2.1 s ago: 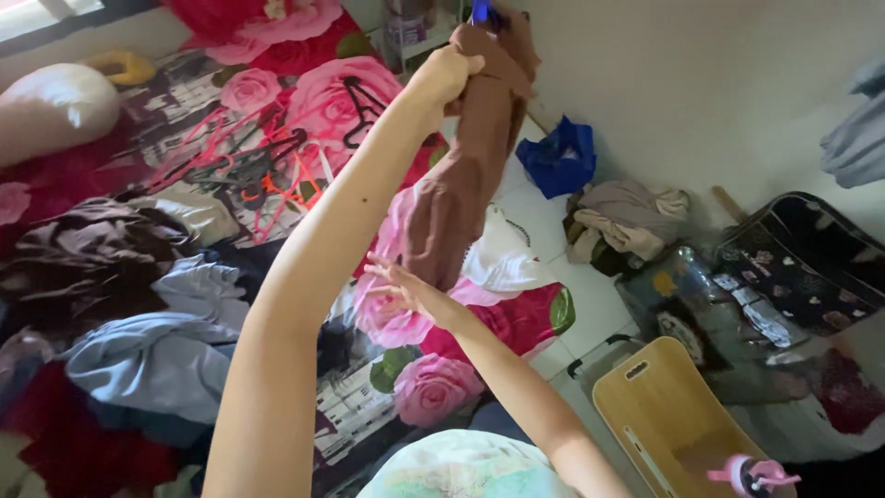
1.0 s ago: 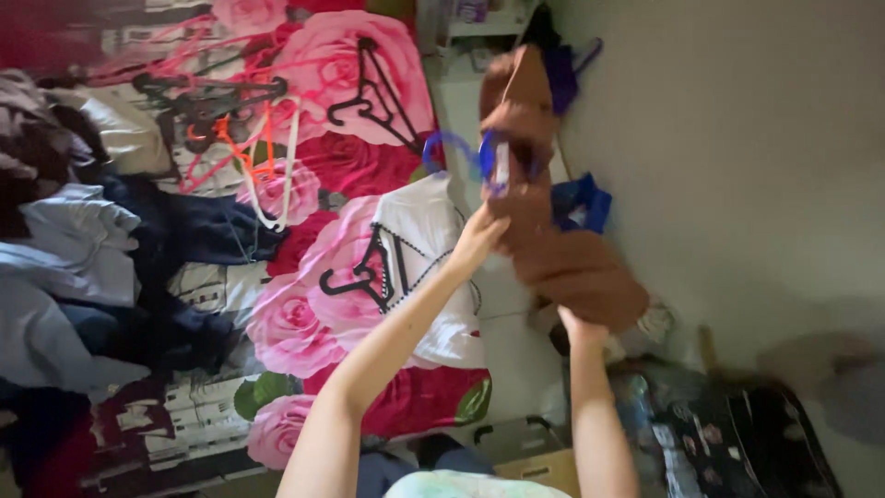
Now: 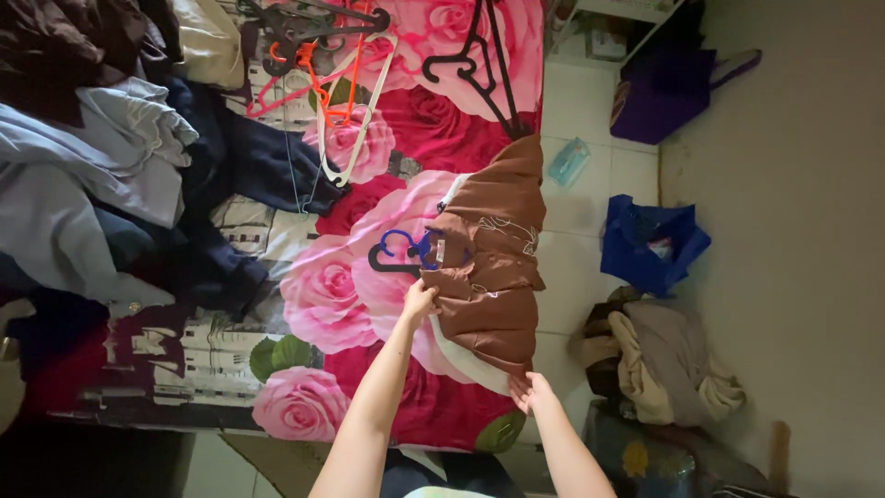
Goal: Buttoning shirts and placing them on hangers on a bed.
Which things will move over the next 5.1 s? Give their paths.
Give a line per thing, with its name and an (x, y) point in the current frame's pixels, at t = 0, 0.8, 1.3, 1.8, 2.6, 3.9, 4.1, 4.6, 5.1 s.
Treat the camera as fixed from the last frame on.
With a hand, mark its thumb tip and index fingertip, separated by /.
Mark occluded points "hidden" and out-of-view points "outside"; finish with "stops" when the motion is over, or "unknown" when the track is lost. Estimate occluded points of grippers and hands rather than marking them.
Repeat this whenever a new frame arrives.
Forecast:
brown blouse with white flower embroidery: (491, 266) (565, 257) (292, 176) outside (96, 197) (221, 201) (190, 200) (124, 231) (196, 220)
blue plastic hanger: (420, 249) outside hidden hidden hidden outside outside outside outside
left hand: (440, 284)/(439, 277) (648, 116)/(641, 78) unknown
right hand: (527, 372)/(518, 373) (800, 143)/outside unknown

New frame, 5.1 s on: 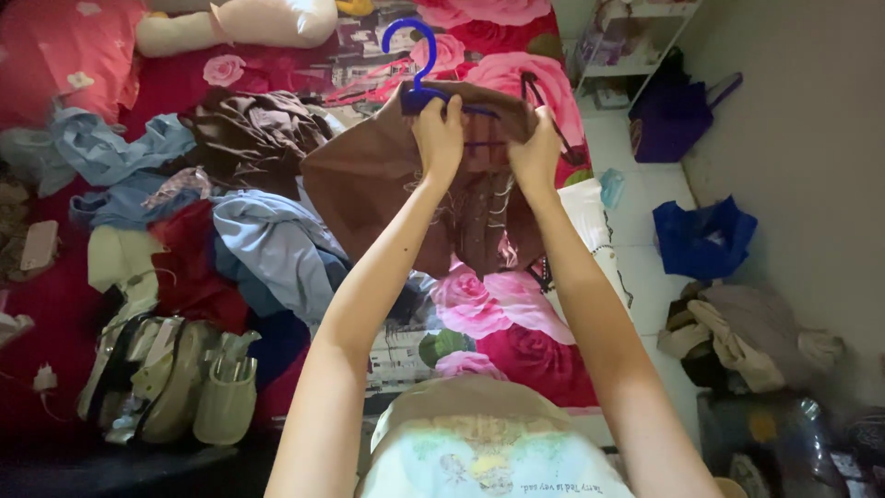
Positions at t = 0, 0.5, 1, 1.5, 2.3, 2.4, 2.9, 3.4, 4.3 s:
brown blouse with white flower embroidery: (449, 187) (446, 196) (450, 210) (475, 234) (511, 207) (506, 206) (475, 232) (497, 212) (465, 243)
blue plastic hanger: (422, 97) (414, 114) (390, 136) (386, 183) (449, 172) (442, 166) (468, 141) (479, 127) (500, 185)
left hand: (457, 95)/(453, 116) (443, 117)/(442, 131) (404, 130)/(416, 138) (395, 124)/(400, 142) (411, 213)/(427, 169) (407, 211)/(424, 164) (446, 173)/(456, 139) (434, 199)/(424, 196) (342, 150)/(361, 143)
right hand: (507, 132)/(529, 114) (536, 138)/(534, 139) (503, 154)/(493, 146) (490, 150)/(488, 140) (524, 116)/(526, 96) (532, 119)/(535, 95) (484, 150)/(477, 122) (494, 133)/(505, 116) (511, 196)/(515, 184)

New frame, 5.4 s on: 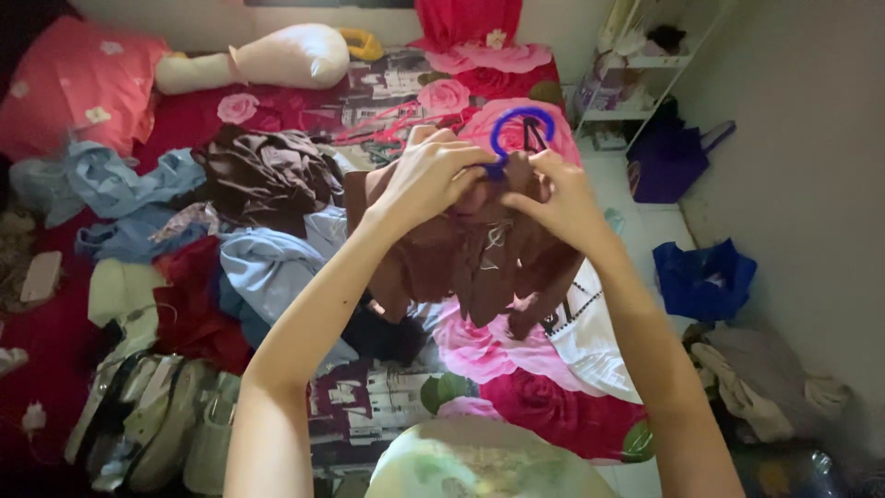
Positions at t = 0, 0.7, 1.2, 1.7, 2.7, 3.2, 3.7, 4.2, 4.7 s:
brown blouse with white flower embroidery: (470, 249) (455, 231) (435, 219) (447, 225) (486, 211) (501, 207) (508, 228) (500, 231) (498, 240)
blue plastic hanger: (498, 166) (428, 140) (416, 123) (405, 123) (543, 107) (562, 99) (541, 130) (573, 126) (550, 132)
left hand: (479, 177)/(490, 161) (409, 144)/(412, 128) (393, 126)/(400, 110) (385, 126)/(387, 107) (395, 146)/(399, 109) (350, 141)/(354, 129) (395, 146)/(393, 139) (360, 163)/(355, 154) (349, 163)/(359, 150)
right hand: (512, 183)/(530, 167) (576, 162)/(573, 159) (566, 184)/(554, 188) (640, 124)/(636, 152) (551, 118)/(546, 118) (572, 106)/(575, 102) (553, 137)/(552, 133) (583, 136)/(582, 132) (564, 141)/(561, 141)

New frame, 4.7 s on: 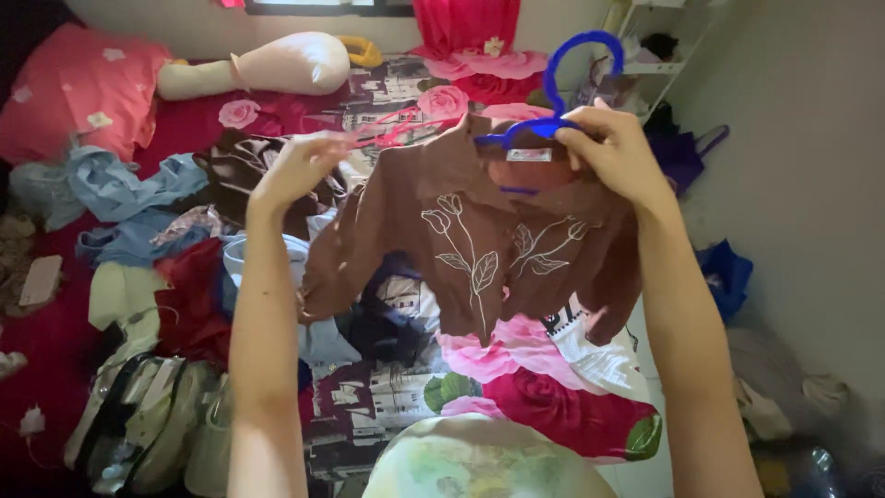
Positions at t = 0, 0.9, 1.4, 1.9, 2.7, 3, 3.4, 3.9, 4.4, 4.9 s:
brown blouse with white flower embroidery: (498, 235) (480, 216) (458, 209) (459, 224) (476, 220) (490, 225) (479, 210) (456, 213) (483, 197) (678, 238)
blue plastic hanger: (548, 127) (478, 104) (466, 91) (498, 127) (524, 108) (521, 107) (512, 100) (477, 81) (541, 84) (816, 105)
left hand: (349, 162)/(359, 149) (453, 102)/(456, 88) (442, 89)/(444, 79) (478, 124)/(479, 110) (402, 135)/(405, 112) (420, 132)/(418, 109) (489, 100)/(486, 82) (447, 76)/(445, 73) (515, 90)/(507, 80) (765, 135)/(778, 107)
right hand: (561, 136)/(558, 136) (597, 134)/(595, 145) (610, 151)/(606, 137) (523, 110)/(524, 117) (539, 109)/(543, 106) (538, 105)/(538, 102) (570, 117)/(566, 99) (594, 140)/(584, 139) (711, 198)/(705, 188) (766, 260)/(744, 255)

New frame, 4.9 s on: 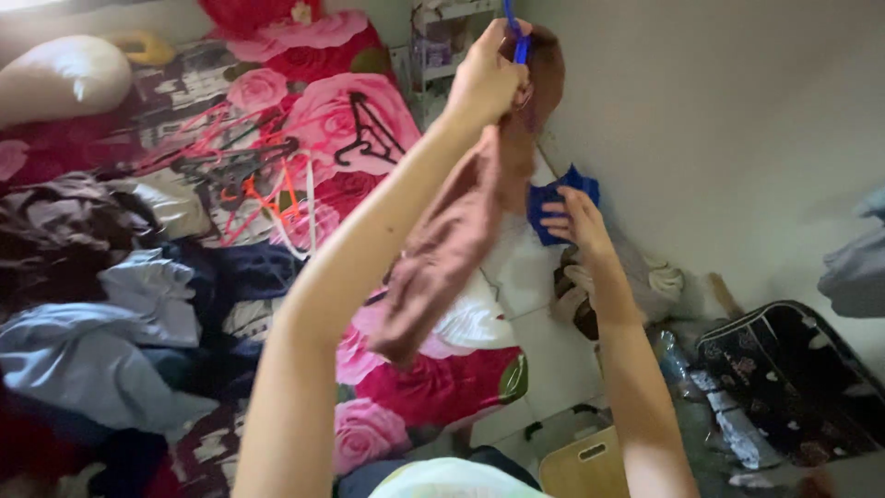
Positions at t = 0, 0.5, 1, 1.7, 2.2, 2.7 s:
brown blouse with white flower embroidery: (463, 208) (570, 146) (466, 218) (440, 233) stops
blue plastic hanger: (520, 48) (521, 42) (406, 248) (387, 264) stops
left hand: (523, 70)/(526, 35) (498, 114)/(477, 85) (405, 276)/(400, 273) (358, 323)/(359, 318) (157, 353)/(158, 344) (70, 304)/(68, 294)
right hand: (572, 188)/(559, 184) (677, 277)/(663, 273) (489, 268)/(498, 249) (454, 317)/(451, 299) (313, 271)/(316, 252) (158, 288)/(155, 266)

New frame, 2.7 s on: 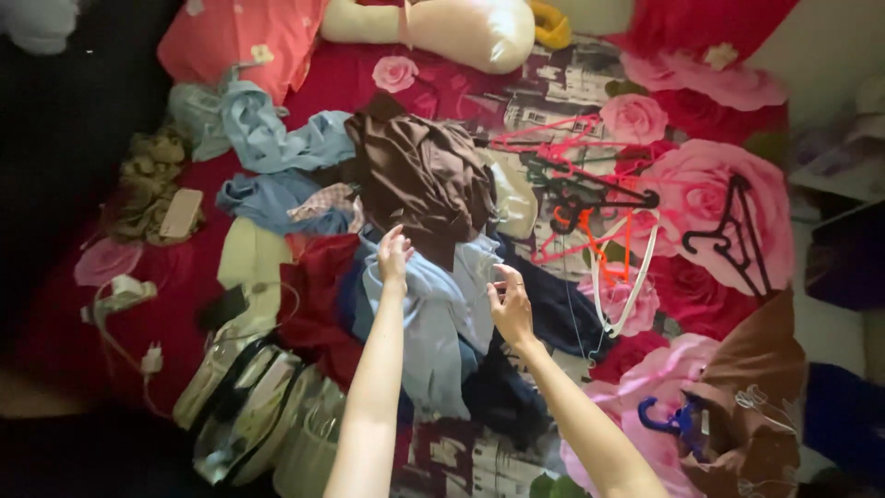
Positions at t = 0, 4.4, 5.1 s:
dark brown collared shirt: (422, 177) (612, 331) (532, 338)
right hand: (490, 283)/(499, 262) (863, 183)/outside (612, 441)/(616, 456)

